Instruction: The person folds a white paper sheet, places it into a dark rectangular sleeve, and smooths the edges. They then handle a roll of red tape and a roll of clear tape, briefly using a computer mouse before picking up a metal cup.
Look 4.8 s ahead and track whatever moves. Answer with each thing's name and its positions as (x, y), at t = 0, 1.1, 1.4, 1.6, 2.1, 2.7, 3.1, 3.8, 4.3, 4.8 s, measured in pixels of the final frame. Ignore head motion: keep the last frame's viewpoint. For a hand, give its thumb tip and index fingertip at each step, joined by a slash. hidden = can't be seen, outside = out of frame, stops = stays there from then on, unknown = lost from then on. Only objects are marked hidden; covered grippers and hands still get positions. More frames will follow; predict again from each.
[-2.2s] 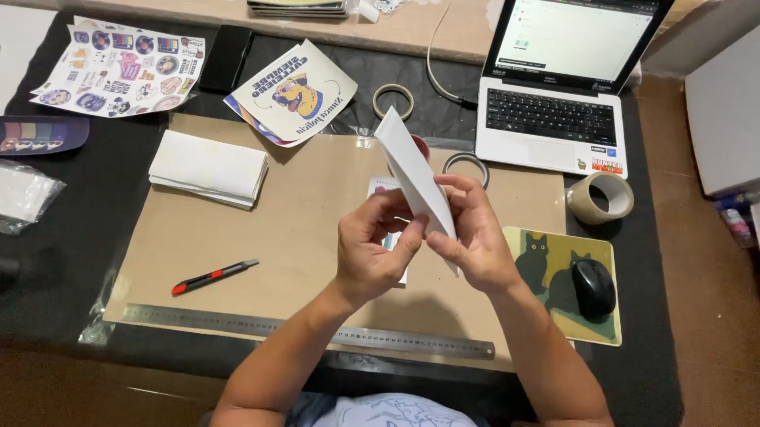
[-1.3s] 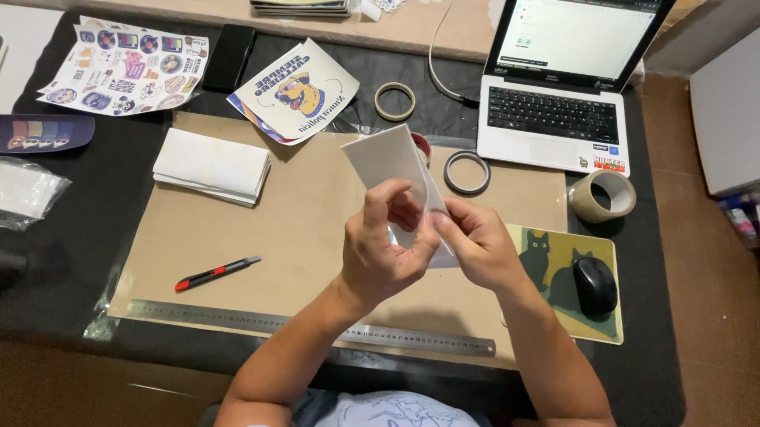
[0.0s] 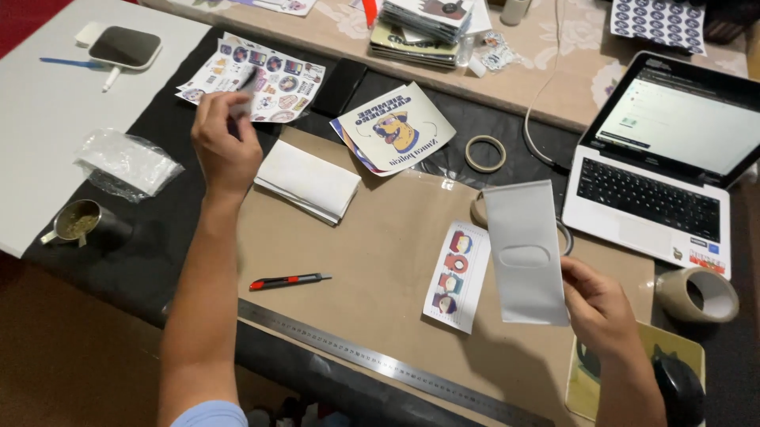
white rectangular wallet blank with oval indent: (525, 253) (560, 185) (559, 202) (568, 197) (557, 235) (559, 236) (539, 245) (490, 251) (523, 264) (534, 264)
dark purple sheet printed with cats: (247, 90) (644, 295) (680, 313) (680, 313) (706, 338) (665, 323) (713, 291) outside (662, 319) (625, 335)
left hand: (237, 121)/(245, 101) (504, 236)/(479, 187) (504, 252)/(531, 235) (513, 256)/(528, 231) (538, 265)/(570, 254) (526, 246)/(551, 242) (499, 225)/(510, 227) (486, 227)/(528, 211) (518, 226)/(534, 230) (503, 229)/(510, 235)
right hand: (557, 280)/(541, 265) (564, 294)/(564, 280) (582, 288)/(615, 251) (586, 286)/(629, 248) (606, 280)/(626, 257) (613, 270)/(624, 258) (697, 269)/(740, 261) (658, 269)/(663, 282) (566, 293)/(577, 304) (568, 286)/(553, 273)

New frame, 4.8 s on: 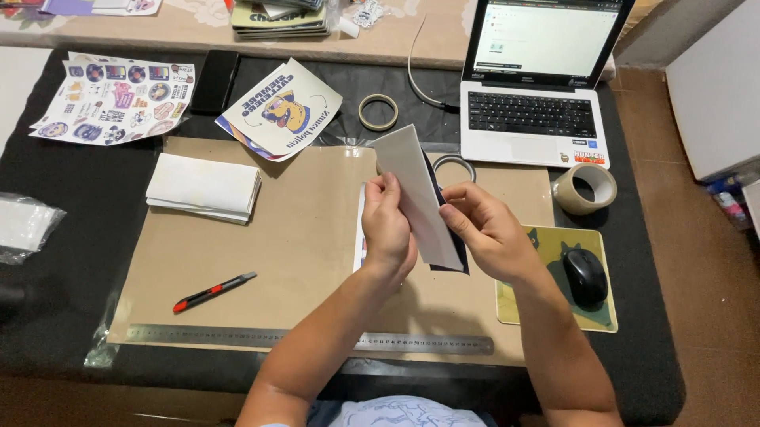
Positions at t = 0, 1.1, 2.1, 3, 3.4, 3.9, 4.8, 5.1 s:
white rectangular wallet blank with oval indent: (419, 199) (401, 155) (418, 150) (418, 146) (415, 145) (418, 145) (405, 148) (406, 141)
dark purple sheet printed with cats: (452, 232) (415, 123) (419, 112) (417, 110) (416, 110) (419, 110) (409, 112) (410, 108)
left hand: (388, 176)/(397, 180) (377, 171)/(364, 175) (340, 163)/(342, 147) (342, 162)/(350, 160) (338, 157)/(345, 160) (340, 161)/(348, 157) (375, 183)/(365, 157) (371, 172)/(362, 153)
right hand: (446, 210)/(433, 202) (444, 205)/(485, 145) (469, 197)/(505, 129) (476, 170)/(500, 133) (472, 172)/(497, 136) (478, 170)/(502, 138) (466, 176)/(489, 147) (465, 177)/(490, 148)

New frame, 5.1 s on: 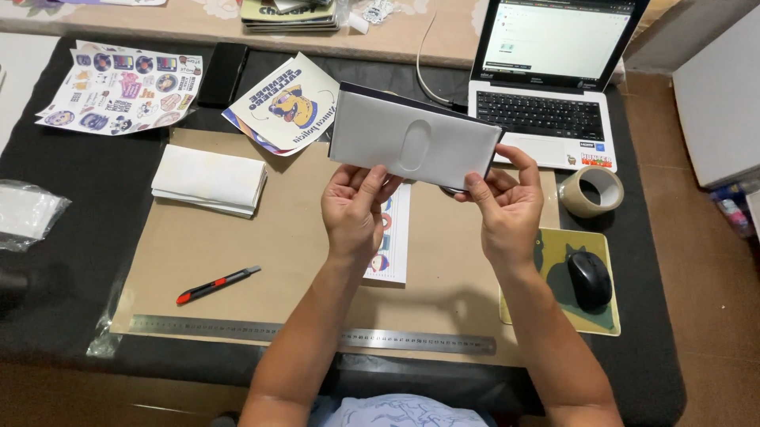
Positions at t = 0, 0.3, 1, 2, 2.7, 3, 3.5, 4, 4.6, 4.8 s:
white rectangular wallet blank with oval indent: (414, 139) (414, 138) (412, 136) (414, 142) (408, 166) (409, 167) (412, 167) (411, 170) (418, 169) (416, 166)
dark purple sheet printed with cats: (420, 106) (421, 103) (419, 105) (418, 110) (412, 131) (414, 132) (416, 134) (415, 135) (423, 134) (422, 132)
left hand: (379, 169)/(370, 150) (380, 170)/(370, 151) (374, 162)/(360, 157) (382, 172)/(363, 155) (392, 170)/(383, 157) (394, 174)/(384, 160) (398, 171)/(387, 161) (391, 169)/(384, 162) (415, 195)/(403, 167) (412, 189)/(413, 172)
right hand: (473, 177)/(499, 148) (477, 175)/(500, 149) (471, 175)/(496, 150) (471, 179)/(501, 150) (482, 177)/(500, 162) (485, 174)/(498, 166) (494, 172)/(501, 168) (476, 184)/(496, 164) (483, 179)/(492, 166) (485, 179)/(492, 168)

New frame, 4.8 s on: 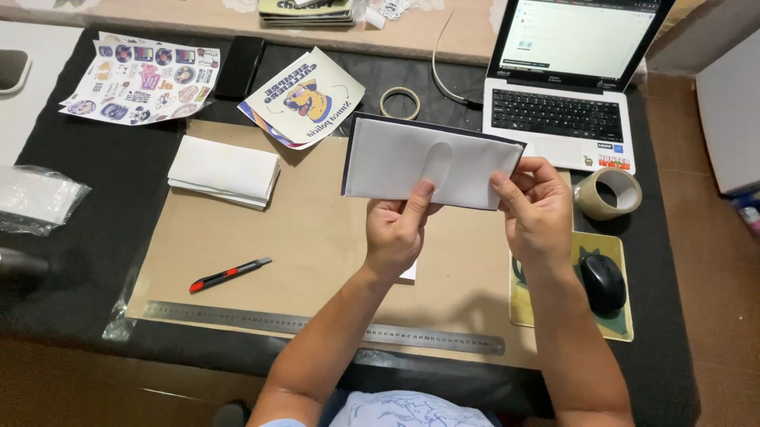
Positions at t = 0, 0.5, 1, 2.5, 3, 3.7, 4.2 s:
white rectangular wallet blank with oval indent: (431, 163) (434, 156) (436, 147) (437, 147) (440, 151) (434, 164) (434, 156)
dark purple sheet printed with cats: (438, 128) (442, 121) (446, 113) (447, 115) (448, 117) (442, 130) (442, 124)
left hand: (426, 186)/(428, 168) (429, 191)/(431, 174) (421, 181)/(420, 163) (385, 175)/(379, 161) (392, 172)/(379, 154) (388, 164)/(387, 138) (429, 169)/(426, 147)

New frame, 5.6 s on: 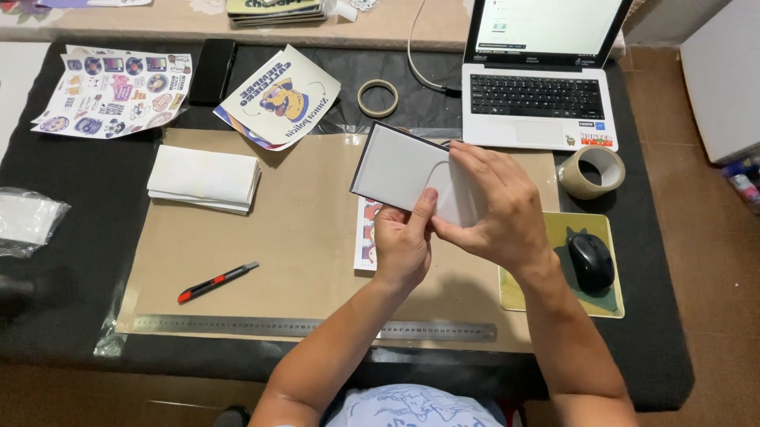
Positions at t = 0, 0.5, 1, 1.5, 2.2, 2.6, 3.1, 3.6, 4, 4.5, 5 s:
left hand: (430, 188)/(432, 182) (427, 190)/(428, 180) (431, 193)/(430, 180) (431, 196)/(431, 182) (431, 196)/(432, 181) (434, 196)/(433, 181) (404, 177)/(403, 175) (398, 177)/(395, 171) (401, 175)/(399, 167) stops
right hand: (428, 217)/(449, 150) (427, 218)/(446, 152) (424, 219)/(451, 153) (428, 217)/(447, 156) (428, 217)/(449, 155) (432, 215)/(450, 153) (476, 185)/(483, 153) (466, 204)/(487, 144) stops

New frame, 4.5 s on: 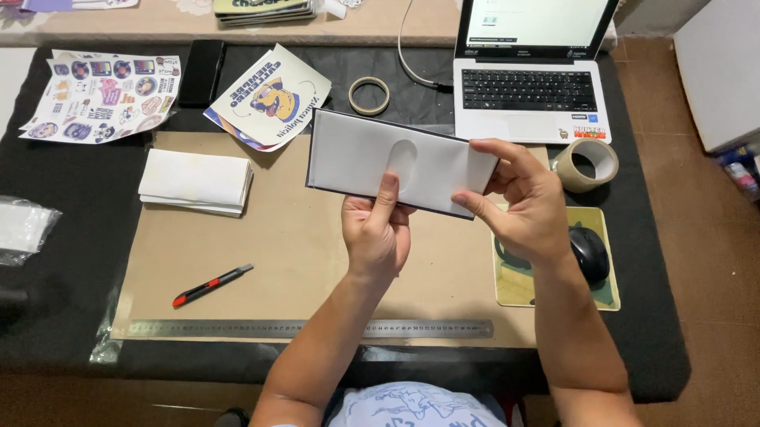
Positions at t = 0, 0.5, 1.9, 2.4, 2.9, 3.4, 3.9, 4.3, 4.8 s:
white rectangular wallet blank with oval indent: (401, 164) (401, 163) (369, 167) (213, 176) (234, 181) hidden hidden hidden hidden
dark purple sheet printed with cats: (404, 127) (403, 126) (373, 136) (208, 135) (230, 148) (368, 221) stops
white sheet printed with South Park characters: (354, 233) (354, 233) (354, 233) (354, 233) (344, 232) (354, 234) (353, 225) (325, 225) (350, 225)
left hand: (391, 172)/(389, 162) (389, 172)/(388, 159) (361, 176)/(362, 152) (216, 176)/(202, 158) (240, 188)/(234, 177) (404, 236)/(406, 238) (402, 233)/(401, 238) (401, 228)/(403, 240) (408, 234)/(410, 243)
right hand: (460, 199)/(480, 141) (460, 199)/(479, 144) (431, 199)/(447, 148) (419, 219)/(398, 204) (390, 266)/(378, 260) (423, 201)/(430, 152) (406, 196)/(410, 177) (409, 194)/(403, 179) (412, 198)/(402, 188)

